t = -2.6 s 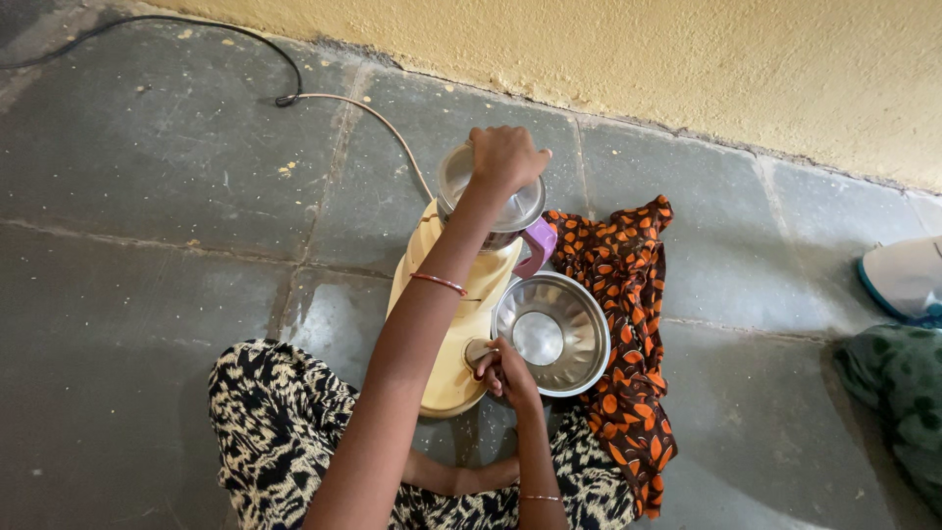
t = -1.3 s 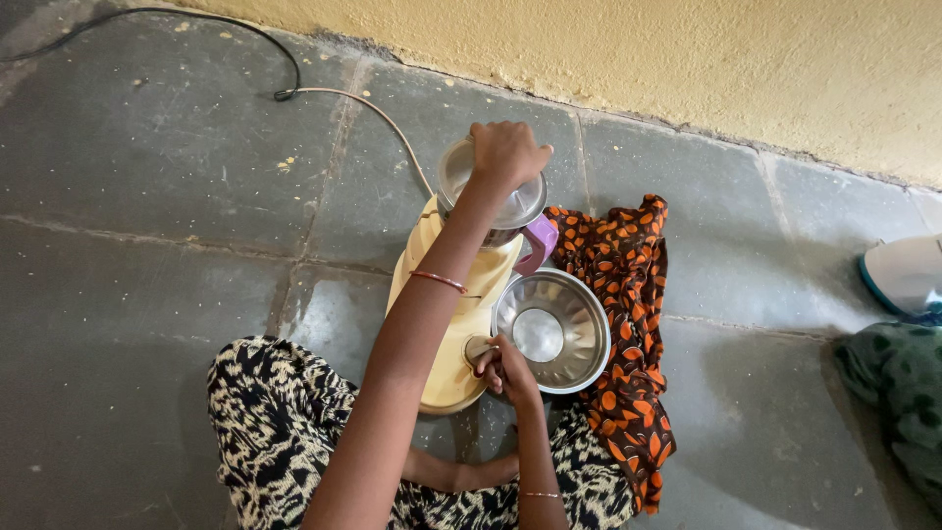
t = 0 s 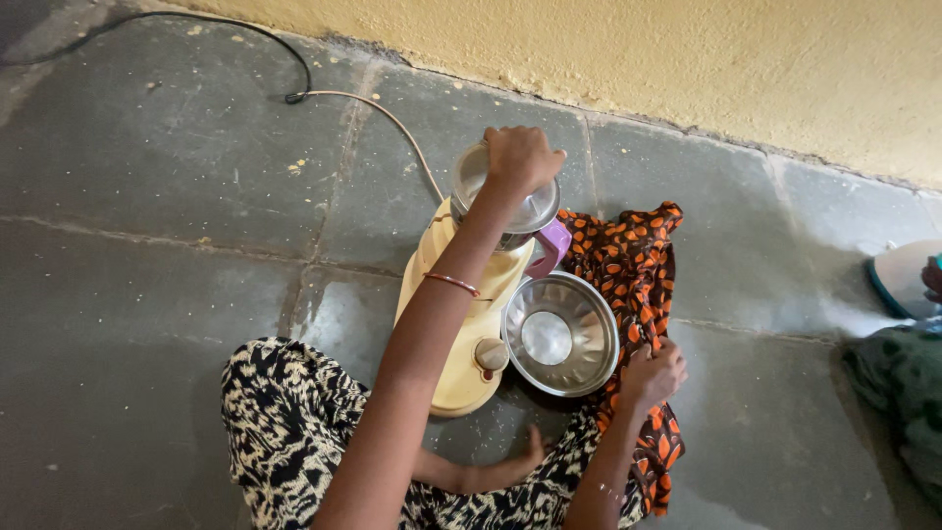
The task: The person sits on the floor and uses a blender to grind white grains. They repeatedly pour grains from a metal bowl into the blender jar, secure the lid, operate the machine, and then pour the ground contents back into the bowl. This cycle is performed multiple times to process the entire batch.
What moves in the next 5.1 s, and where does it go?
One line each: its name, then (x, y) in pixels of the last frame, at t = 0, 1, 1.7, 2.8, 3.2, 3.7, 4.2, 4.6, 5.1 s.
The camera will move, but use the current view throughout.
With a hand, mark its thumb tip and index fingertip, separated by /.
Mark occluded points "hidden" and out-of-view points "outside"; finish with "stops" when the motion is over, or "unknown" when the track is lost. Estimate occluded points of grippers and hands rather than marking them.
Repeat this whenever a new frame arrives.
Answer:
left hand: (561, 157)/(533, 168) (558, 156)/(530, 166) (560, 161)/(528, 169) (566, 169)/(532, 173) (559, 169)/(527, 175) (567, 169)/(533, 186) (558, 166)/(528, 174) (561, 164)/(533, 172) (574, 186)/(545, 153)
right hand: (645, 347)/(655, 344) (657, 334)/(671, 339) (617, 333)/(626, 326) (433, 386)/(437, 358) (435, 387)/(438, 358) (433, 388)/(437, 359) (433, 393)/(437, 360) (443, 378)/(452, 352) (473, 359)/(489, 333)

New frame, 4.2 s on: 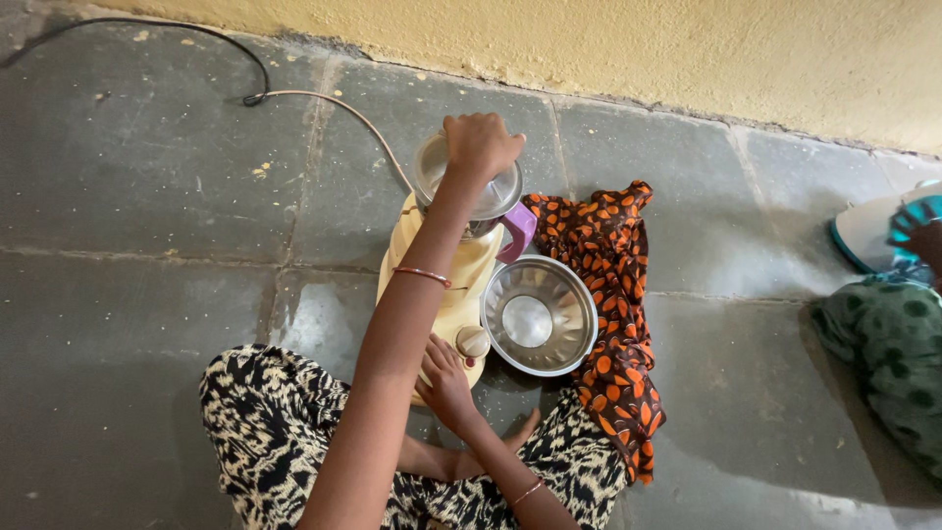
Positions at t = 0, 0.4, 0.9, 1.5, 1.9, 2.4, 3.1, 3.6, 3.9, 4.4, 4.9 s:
steel blender jar with purple handle: (474, 206) (474, 206) (474, 206) (467, 189) (469, 182) (467, 179) (536, 167) (553, 357) (552, 390) (562, 370) (544, 376)
clear plastic jar lid: (468, 175) (471, 174) (474, 173) (464, 92) (431, 358) (431, 360) (431, 356) (429, 355) (431, 355) stops
left hand: (522, 140)/(493, 150) (525, 138)/(497, 148) (538, 159)/(507, 128) (498, 110)/(478, 47) (367, 332)/(429, 310) (388, 343)/(433, 324) (389, 339)/(431, 323) (387, 338)/(430, 322) (390, 337)/(432, 321) (392, 336)/(436, 320) (395, 341)/(423, 312)
right hand: (414, 377)/(415, 344) (423, 361)/(429, 335) (452, 341)/(466, 314) (509, 219)/(521, 212) (537, 193)/(519, 205) (536, 174)/(524, 195) (593, 175)/(610, 181) (642, 371)/(628, 374) (635, 395)/(624, 397) (624, 387)/(622, 388) (620, 386)/(624, 386)

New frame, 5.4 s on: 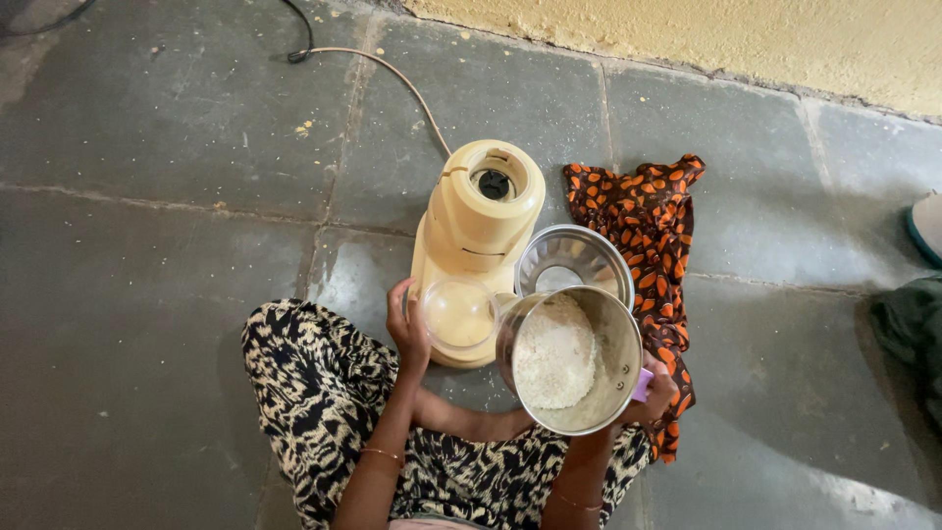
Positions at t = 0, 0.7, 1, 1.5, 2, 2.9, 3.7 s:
steel blender jar with purple handle: (573, 359) (539, 372) (527, 367) (518, 380) (516, 381) (475, 350) (484, 323)
left hand: (411, 298)/(411, 282) (480, 466)/(483, 314) (495, 423)/(485, 308) (487, 434)/(486, 320) (480, 433)/(481, 318) (448, 404)/(434, 305) (464, 392)/(441, 297)
right hand: (642, 370)/(655, 368) (628, 371)/(627, 364) (632, 374)/(595, 362) (515, 393)/(512, 366) (590, 364)/(586, 341) (510, 373)/(508, 335) (593, 301)/(590, 290)

